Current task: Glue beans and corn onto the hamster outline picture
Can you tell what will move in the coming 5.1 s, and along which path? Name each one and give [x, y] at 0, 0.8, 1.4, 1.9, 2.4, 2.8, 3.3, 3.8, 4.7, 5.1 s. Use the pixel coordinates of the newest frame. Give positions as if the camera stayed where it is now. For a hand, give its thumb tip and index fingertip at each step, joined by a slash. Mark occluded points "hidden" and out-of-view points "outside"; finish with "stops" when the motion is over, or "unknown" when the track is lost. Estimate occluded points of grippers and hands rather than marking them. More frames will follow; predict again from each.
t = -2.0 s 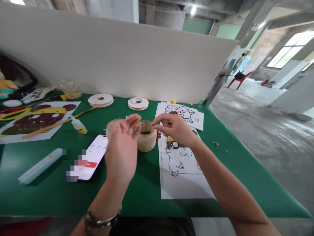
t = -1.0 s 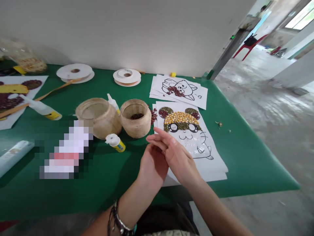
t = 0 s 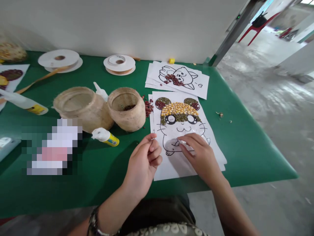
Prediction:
yellow and white glue stick: [106, 138] [106, 138] [106, 138] [106, 138] [106, 138] [110, 139] [165, 148] [159, 146] [157, 148] [156, 147]
left hand: [153, 142]/[155, 140] [167, 148]/[173, 141] [156, 148]/[176, 134] [155, 144]/[174, 132] [112, 149]/[83, 132] [117, 143]/[118, 139] [171, 153]/[166, 154] [167, 151]/[162, 152] [165, 159]/[157, 159] [164, 158]/[156, 158]
right hand: [182, 143]/[176, 141] [187, 144]/[182, 144] [188, 143]/[185, 142] [191, 143]/[186, 142] [188, 142]/[186, 141] [186, 142]/[182, 140] [170, 130]/[166, 129] [168, 133]/[158, 130] [163, 138]/[155, 133] [162, 137]/[156, 130]

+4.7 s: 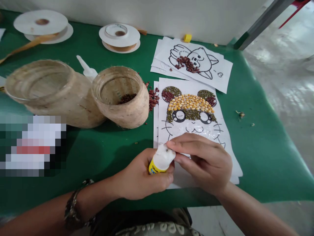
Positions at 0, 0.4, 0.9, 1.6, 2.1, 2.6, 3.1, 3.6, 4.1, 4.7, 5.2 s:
green mung bean: [168, 148] [170, 144] [172, 147] [174, 150] [177, 150] [175, 150] [175, 153] [177, 154] stops
left hand: [173, 182]/[162, 181] [171, 181]/[160, 180] [174, 192]/[161, 185] [170, 192]/[161, 186] [173, 191]/[161, 184] [173, 193]/[160, 184] [170, 191]/[162, 186] [171, 190]/[160, 186] [177, 195]/[162, 189] [171, 193]/[161, 187] [171, 192]/[162, 186]
right hand: [173, 154]/[162, 147] [172, 151]/[164, 143] [173, 154]/[168, 151] [174, 157]/[172, 155] [176, 151]/[176, 148] [177, 158]/[169, 143] [173, 160]/[171, 152] [173, 158]/[172, 148] [175, 157]/[164, 157] [174, 157]/[169, 151] [175, 158]/[170, 158]

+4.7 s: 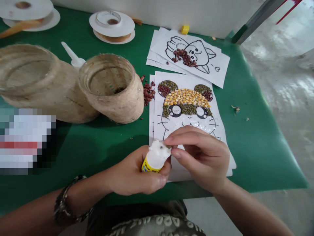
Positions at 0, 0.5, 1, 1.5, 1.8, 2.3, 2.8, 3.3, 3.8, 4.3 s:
green mung bean: [169, 147] [171, 148] [174, 144] [190, 132] [203, 117] [201, 120] [221, 118] [215, 115] stops
left hand: [165, 186]/[155, 181] [165, 185]/[156, 180] [166, 183]/[154, 177] [172, 183]/[157, 178] [173, 178]/[157, 178] [175, 177]/[156, 178] [172, 175]/[157, 179] [171, 179]/[155, 179] [173, 183]/[153, 178] [174, 183]/[155, 177]
right hand: [167, 151]/[162, 143] [169, 152]/[164, 151] [174, 143]/[169, 141] [191, 131]/[191, 129] [204, 117]/[205, 117] [203, 119]/[206, 118] [223, 120]/[224, 117] [217, 117]/[214, 115] [217, 118]/[213, 119] [216, 119]/[212, 120]

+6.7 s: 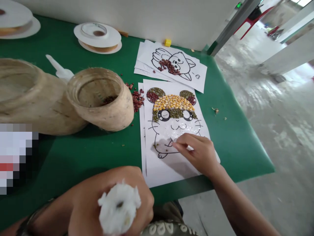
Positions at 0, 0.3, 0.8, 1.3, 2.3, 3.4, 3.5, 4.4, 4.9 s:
yellow and white glue stick: hidden [137, 171] [150, 154] [148, 159] [147, 154] [148, 154] [148, 154] [150, 155] [160, 175]
green mung bean: [167, 150] [166, 150] [163, 149] [158, 147] hidden [159, 150] [159, 150] [160, 151] [173, 137]
right hand: [176, 142]/[176, 148] [169, 152]/[164, 150] [177, 144]/[175, 145] [164, 151]/[154, 151] [158, 152]/[150, 146] [158, 153]/[155, 150] [158, 153]/[154, 150] [160, 153]/[155, 151] [171, 139]/[170, 138]

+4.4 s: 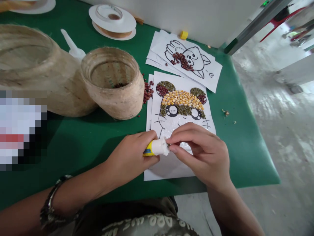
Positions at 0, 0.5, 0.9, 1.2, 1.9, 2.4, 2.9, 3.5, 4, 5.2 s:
yellow and white glue stick: [156, 147] [165, 169] [166, 174] [166, 175] [166, 175] [166, 174] [165, 173] [165, 183] [159, 149] [158, 149]
green mung bean: [168, 145] [183, 132] [168, 116] [165, 116] [165, 116] [166, 115] [167, 112] hidden hidden hidden
green mung bean: hidden [159, 140] [159, 140] [159, 140] [159, 140] [159, 140] [159, 140] [159, 140] [172, 133] [169, 143]
left hand: [152, 152]/[153, 151] [153, 168]/[158, 167] [152, 172]/[156, 172] [153, 173]/[156, 172] [155, 174]/[155, 172] [154, 172]/[155, 171] [153, 172]/[156, 171] [153, 185]/[158, 183] [165, 156]/[157, 160] [165, 158]/[165, 162]
right hand: [169, 146]/[166, 143] [182, 134]/[182, 132] [172, 118]/[169, 119] [170, 117]/[166, 118] [169, 116]/[166, 118] [169, 115]/[166, 118] [173, 113]/[170, 117] [164, 147]/[163, 145] [173, 136]/[171, 137] [171, 148]/[166, 144]

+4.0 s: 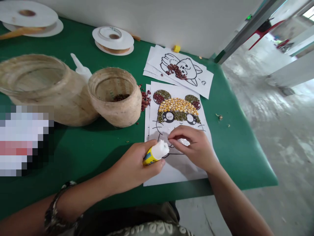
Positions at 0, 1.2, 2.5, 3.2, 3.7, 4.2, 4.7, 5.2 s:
green mung bean: [168, 138] [165, 148] [167, 146] [200, 123] [199, 122] stops
left hand: [162, 160]/[154, 164] [162, 161]/[162, 164] [160, 159]/[161, 162] [163, 159]/[156, 164] [163, 158]/[155, 163] [163, 158]/[155, 162] [163, 160]/[155, 164] [163, 163]/[155, 167]
right hand: [169, 140]/[167, 141] [166, 151]/[161, 148] [169, 150]/[165, 147] [200, 138]/[202, 120] [192, 142]/[199, 122] [191, 143]/[196, 125] [193, 143]/[196, 127] [195, 138]/[196, 122]

